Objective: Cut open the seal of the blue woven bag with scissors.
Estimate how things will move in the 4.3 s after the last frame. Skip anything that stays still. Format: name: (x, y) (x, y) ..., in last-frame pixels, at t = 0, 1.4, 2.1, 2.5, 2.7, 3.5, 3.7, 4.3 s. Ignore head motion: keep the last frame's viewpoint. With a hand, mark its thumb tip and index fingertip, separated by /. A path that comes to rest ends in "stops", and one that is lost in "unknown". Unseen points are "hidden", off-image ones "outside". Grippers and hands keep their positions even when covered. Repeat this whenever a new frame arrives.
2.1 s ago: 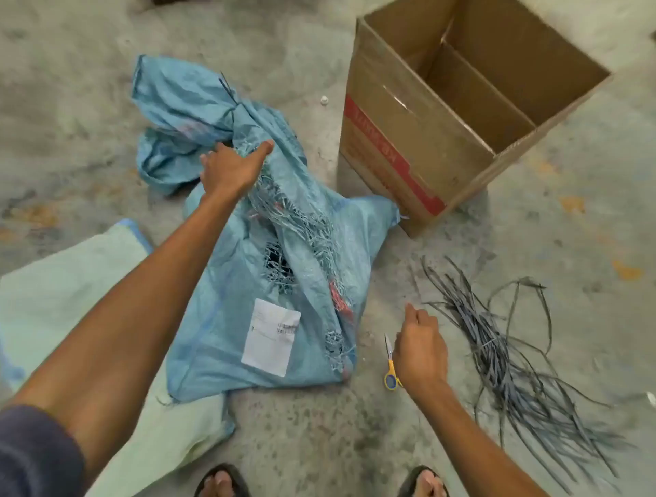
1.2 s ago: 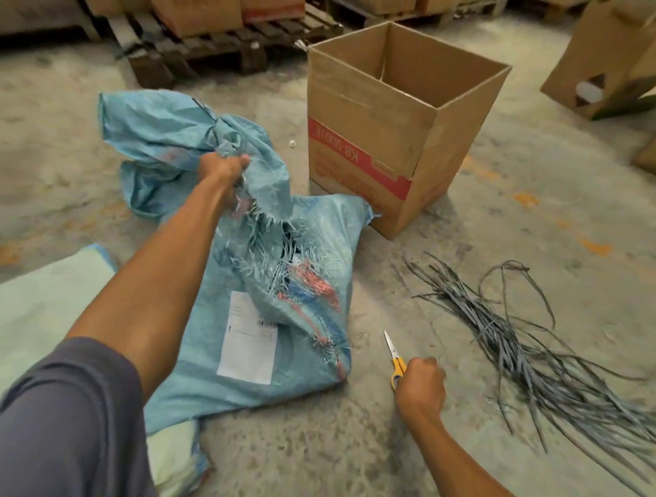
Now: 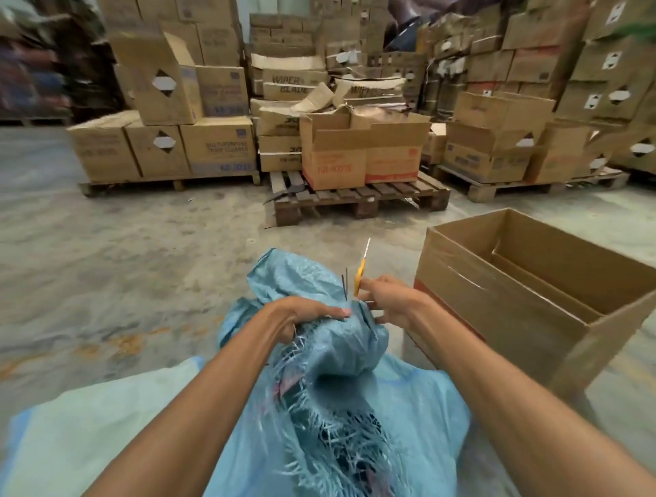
blue woven bag: (328, 395) (291, 387) (272, 375) (281, 379) (281, 378) (282, 384) (287, 375) (314, 443)
yellow-handled scissors: (361, 272) (343, 252) (288, 264) (293, 262) (287, 258) (294, 261) (330, 257) outside
thin grey sealing tie: (345, 290) (292, 262) (270, 216) (274, 213) (272, 211) (279, 207) (304, 232) (366, 295)
left hand: (357, 310)/(333, 324) (272, 243)/(256, 250) (260, 197)/(239, 202) (269, 196)/(253, 205) (269, 196)/(262, 205) (266, 203)/(267, 209) (269, 189)/(254, 203) (326, 257)/(299, 265)
right hand: (352, 280)/(358, 292) (345, 275)/(335, 277) (285, 270)/(312, 296) (286, 263)/(311, 296) (283, 259)/(309, 296) (288, 273)/(321, 295) (324, 268)/(346, 287) outside

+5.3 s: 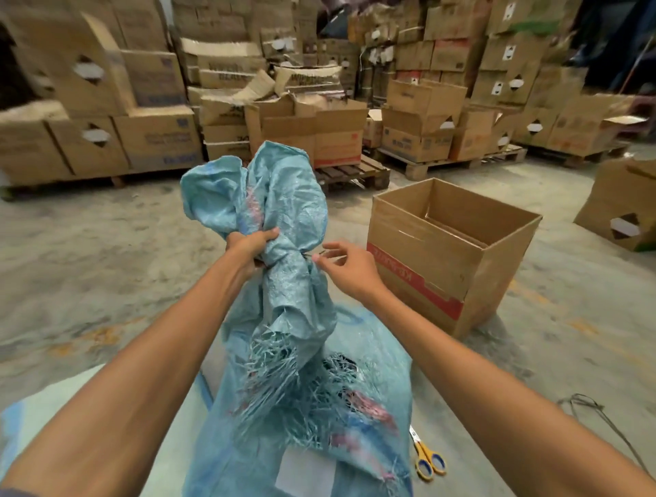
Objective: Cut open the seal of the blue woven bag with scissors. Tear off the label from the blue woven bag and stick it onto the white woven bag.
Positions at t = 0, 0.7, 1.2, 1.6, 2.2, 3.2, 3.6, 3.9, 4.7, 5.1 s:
blue woven bag: (297, 348) (280, 339) (290, 344) (303, 355) (304, 348) (317, 376) (330, 367) (342, 362) (326, 378) (326, 378)
thin grey sealing tie: (316, 254) (290, 241) (390, 299) (422, 428) (426, 423) (432, 457) stops
left hand: (282, 231)/(265, 234) (250, 222)/(239, 219) (282, 223)/(261, 224) (310, 239)/(285, 237) (311, 243)/(287, 239) (295, 345)/(266, 390) (292, 327)/(299, 299) (310, 367)/(298, 332) (312, 406)/(318, 393) (317, 402)/(318, 396)
right hand: (313, 255)/(321, 248) (287, 245)/(288, 244) (382, 294)/(382, 295) (430, 444)/(429, 444) (426, 452)/(426, 448) (335, 418)/(325, 407) (372, 364)/(365, 356) (352, 365)/(322, 345) (343, 383)/(327, 359) (342, 383)/(327, 359)

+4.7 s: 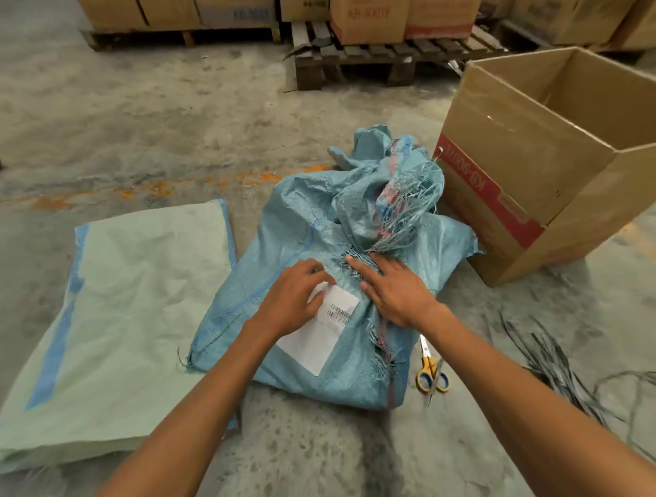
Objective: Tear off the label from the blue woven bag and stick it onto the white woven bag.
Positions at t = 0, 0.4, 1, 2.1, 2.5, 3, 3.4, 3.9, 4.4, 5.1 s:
left hand: (323, 293)/(332, 283) (328, 290)/(330, 285) (338, 298)/(352, 274) (340, 285)/(352, 280) (326, 275)/(340, 269) (315, 275)/(337, 271) (315, 263)/(337, 261) (323, 285)/(339, 275) (329, 288)/(325, 288) (305, 322)/(311, 334)

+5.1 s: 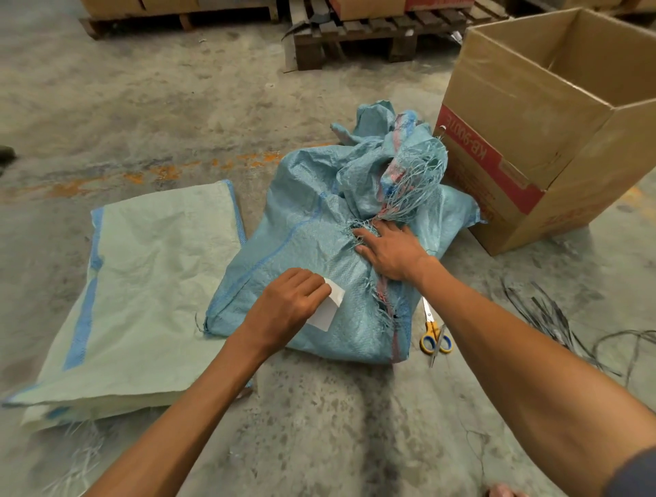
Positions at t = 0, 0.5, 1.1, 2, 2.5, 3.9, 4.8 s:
white barcode label: (326, 304) (317, 266) (233, 259) (125, 232) (86, 210) (160, 230) (180, 246)
left hand: (312, 285)/(319, 295) (314, 228)/(308, 230) (226, 221)/(233, 215) (96, 198)/(72, 145) (56, 211)/(65, 219) (140, 232)/(132, 218) (174, 265)/(159, 226)
right hand: (357, 246)/(356, 227) (355, 243)/(356, 225) (301, 237)/(304, 233) (135, 203)/(135, 207) (116, 204)/(98, 199) (172, 218)/(174, 213) (182, 254)/(178, 221)

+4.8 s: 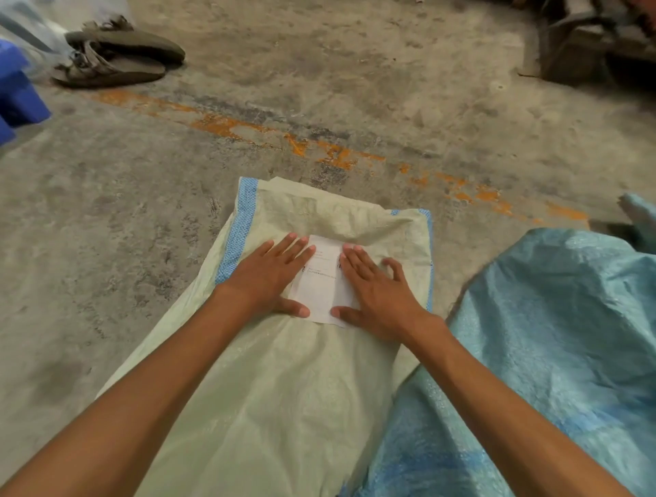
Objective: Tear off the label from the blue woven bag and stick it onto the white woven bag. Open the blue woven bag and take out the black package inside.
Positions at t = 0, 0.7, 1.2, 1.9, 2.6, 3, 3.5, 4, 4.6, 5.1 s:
blue woven bag: (548, 374) (548, 374) (548, 374) (628, 399) hidden hidden hidden hidden outside outside
left hand: (309, 309)/(313, 240) (308, 322)/(306, 242) outside outside unknown
right hand: (331, 303)/(343, 247) (353, 312)/(359, 243) outside outside unknown

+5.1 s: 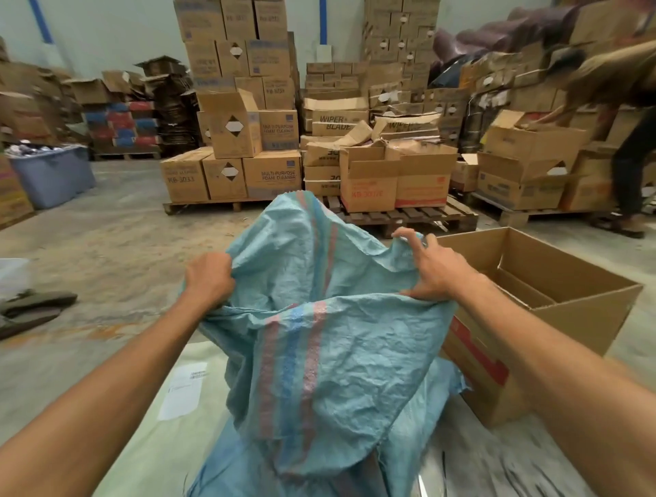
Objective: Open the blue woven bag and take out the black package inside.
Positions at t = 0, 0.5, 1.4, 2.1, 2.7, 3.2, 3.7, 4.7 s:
blue woven bag: (323, 354) (333, 356) (309, 393) (310, 391) (319, 406) (320, 389) (310, 391) (310, 385)
left hand: (222, 277)/(222, 275) (230, 283)/(233, 284) (193, 309)/(177, 305) (168, 317)/(172, 329) (160, 322)/(169, 299) (182, 288)/(190, 287) (167, 302)/(183, 315) (200, 297)/(199, 287)
right hand: (393, 292)/(396, 236) (444, 278)/(452, 277) (416, 307)/(418, 306) (418, 280)/(402, 283) (417, 324)/(415, 326) (405, 291)/(416, 291) (426, 293)/(413, 303) (384, 274)/(378, 274)

